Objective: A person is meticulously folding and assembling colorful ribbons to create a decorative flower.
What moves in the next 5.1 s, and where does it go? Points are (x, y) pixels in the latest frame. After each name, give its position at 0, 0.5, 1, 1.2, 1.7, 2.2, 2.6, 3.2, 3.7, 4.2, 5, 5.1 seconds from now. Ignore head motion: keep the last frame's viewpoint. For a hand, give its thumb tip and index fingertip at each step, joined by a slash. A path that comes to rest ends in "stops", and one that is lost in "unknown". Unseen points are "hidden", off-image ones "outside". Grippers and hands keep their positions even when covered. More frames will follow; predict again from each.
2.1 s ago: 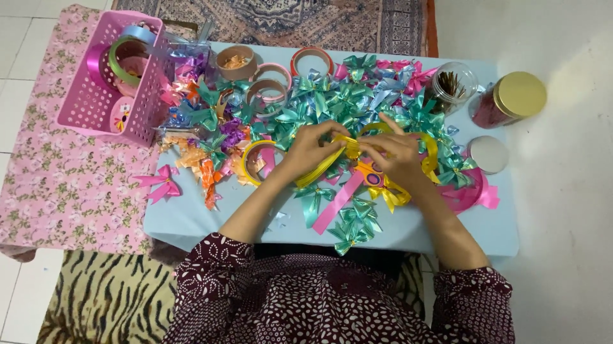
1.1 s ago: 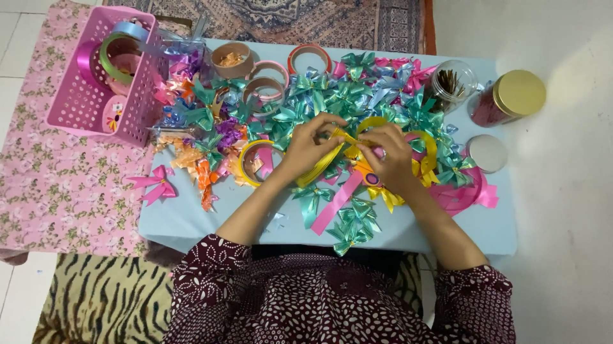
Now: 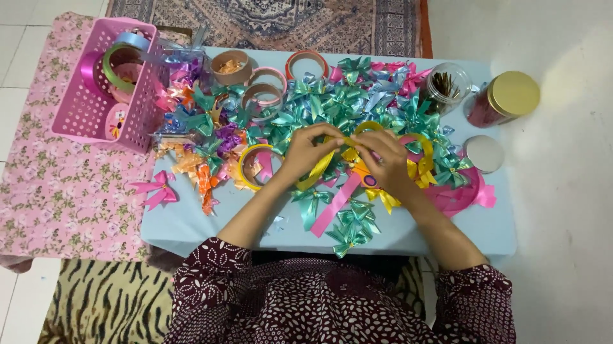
yellow satin ribbon length: (321, 166) (321, 168) (321, 167) (321, 168) (320, 165) (318, 161) (317, 158) (325, 146) (327, 146) (328, 153) (331, 172) (331, 172)
yellow satin ribbon strip: (369, 127) (369, 128) (367, 124) (367, 124) (368, 127) (419, 142) (389, 253) (285, 182) (290, 173) (337, 177) (338, 172) (338, 172)
left hand: (342, 143)/(343, 137) (343, 144)/(345, 140) (342, 144)/(345, 141) (343, 145)/(345, 141) (340, 141)/(342, 137) (334, 139)/(334, 113) (333, 130)/(328, 104) (334, 136)/(327, 98) (336, 136)/(329, 99) (338, 141)/(333, 102) (344, 148)/(355, 127) (346, 151)/(355, 130)
right hand: (356, 143)/(352, 135) (357, 144)/(353, 133) (358, 140)/(351, 139) (357, 143)/(356, 144) (376, 138)/(381, 142) (477, 177)/(486, 168) (446, 213)/(450, 201) (343, 152)/(337, 139) (350, 138)/(348, 136) (338, 158)/(338, 150) (339, 150)/(342, 143) (339, 151)/(343, 144)

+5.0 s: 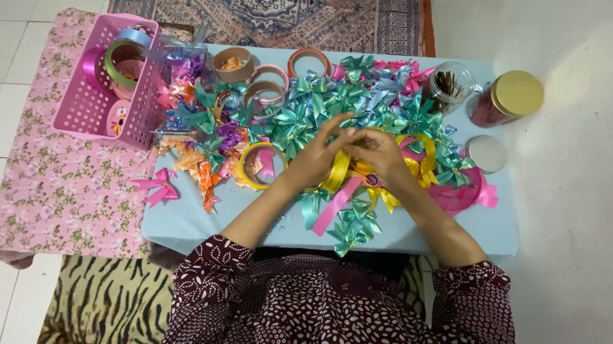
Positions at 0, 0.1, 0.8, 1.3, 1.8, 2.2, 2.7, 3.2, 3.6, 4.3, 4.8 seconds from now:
yellow satin ribbon strip: (339, 172) (339, 172) (342, 161) (341, 161) (338, 166) (340, 165) (340, 168) (342, 174) (344, 177) (344, 183) (344, 184)
left hand: (346, 147)/(356, 126) (348, 150)/(357, 129) (342, 138)/(347, 139) (347, 144)/(348, 141) (348, 148)/(344, 137) (345, 142)/(347, 131) (345, 141)/(349, 138) stops
right hand: (341, 150)/(343, 142) (341, 150)/(345, 144) (353, 136)/(358, 131) (354, 134)/(359, 131) (351, 136)/(354, 135) (352, 135)/(356, 134) (353, 135)/(356, 132) (356, 135)/(353, 127) stops

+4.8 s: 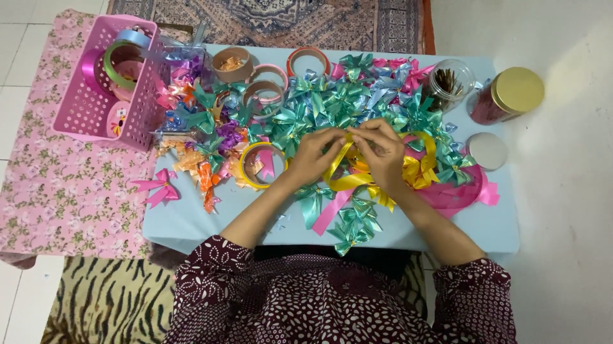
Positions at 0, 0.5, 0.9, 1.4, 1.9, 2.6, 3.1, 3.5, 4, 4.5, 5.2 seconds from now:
yellow satin ribbon length: (334, 161) (335, 158) (342, 152) (352, 147) (361, 142) (377, 131) (388, 122) (398, 119) (407, 121) (408, 122) (404, 118)
yellow satin ribbon strip: (343, 183) (344, 181) (330, 186) (323, 176) (339, 153) (363, 137) (382, 126) (395, 123) (403, 125) (404, 126) (400, 122)
yellow ribbon roll: (263, 165) (263, 165) (263, 165) (263, 167) (267, 170) (272, 168) (277, 168) stops
left hand: (343, 140)/(351, 137) (348, 147)/(352, 136) (348, 159)/(358, 133) (343, 161)/(361, 146) (338, 159)/(352, 160) (341, 153)/(343, 146) (337, 151)/(346, 124) (338, 152)/(343, 144) (338, 161)/(346, 158) (332, 159)/(345, 159) (329, 155)/(343, 151)
right hand: (357, 133)/(351, 125) (356, 135)/(350, 132) (364, 131)/(359, 128) (383, 123)/(378, 123) (406, 115)/(399, 117) (439, 100)/(434, 102) (458, 93)/(463, 89) (469, 88)/(472, 83) (482, 86)/(484, 81) stops

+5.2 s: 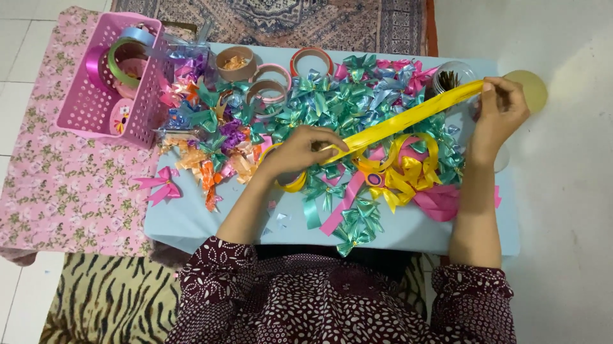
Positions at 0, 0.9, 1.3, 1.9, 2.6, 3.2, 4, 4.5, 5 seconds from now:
left hand: (331, 154)/(345, 151) (327, 155)/(344, 156) (327, 154)/(346, 154) (328, 166)/(344, 164) (333, 165)/(346, 167) (328, 158)/(341, 158) (326, 164)/(351, 161) (328, 167)/(355, 157) (330, 169)/(348, 167)
right hand: (486, 84)/(487, 81) (492, 83)/(494, 77) (495, 83)/(496, 79) stops

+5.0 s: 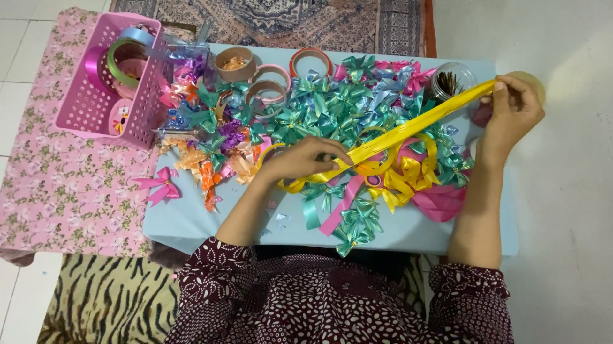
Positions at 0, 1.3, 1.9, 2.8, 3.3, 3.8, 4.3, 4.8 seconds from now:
yellow satin ribbon length: (410, 128) (412, 127) (409, 127) (371, 111) (365, 107) (364, 104) (361, 103) (366, 107)
yellow satin ribbon strip: (406, 132) (408, 131) (405, 132) (375, 148) stops
left hand: (331, 169)/(349, 167) (322, 167)/(353, 161) (326, 165)/(351, 157) (333, 147)/(350, 133) (333, 146)/(350, 130) (333, 147)/(349, 128) (329, 154)/(350, 128) (331, 157)/(352, 132)
right hand: (499, 82)/(498, 79) (501, 80)/(500, 78) (492, 85)/(493, 80) (364, 178)/(358, 175) (363, 162)/(361, 172) (379, 169)/(367, 154) (381, 180)/(371, 162) (376, 198)/(364, 176)

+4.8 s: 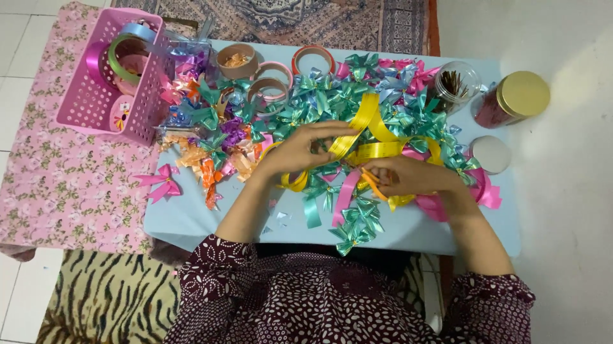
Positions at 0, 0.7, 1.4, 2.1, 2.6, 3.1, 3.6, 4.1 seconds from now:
yellow satin ribbon length: (369, 104) (368, 110) (369, 110) (371, 110) (368, 110) (359, 112) (344, 102) (354, 164)
orange-handled scissors: (372, 183) (364, 180) (365, 178) (364, 178) (363, 175) (358, 174) (359, 166) hidden
left hand: (333, 155)/(354, 130) (330, 159)/(354, 137) (332, 160)/(354, 138) (332, 160)/(356, 139) (332, 158)/(353, 138) (327, 138)/(331, 114) (323, 121)/(314, 127) (359, 173)/(349, 174)
right hand: (378, 196)/(366, 174) (375, 192)/(359, 171) (375, 189)/(360, 172) (374, 188)/(361, 173) (375, 185)/(362, 171) (370, 180)/(362, 165) (369, 171)/(359, 155) (352, 178)/(343, 175)

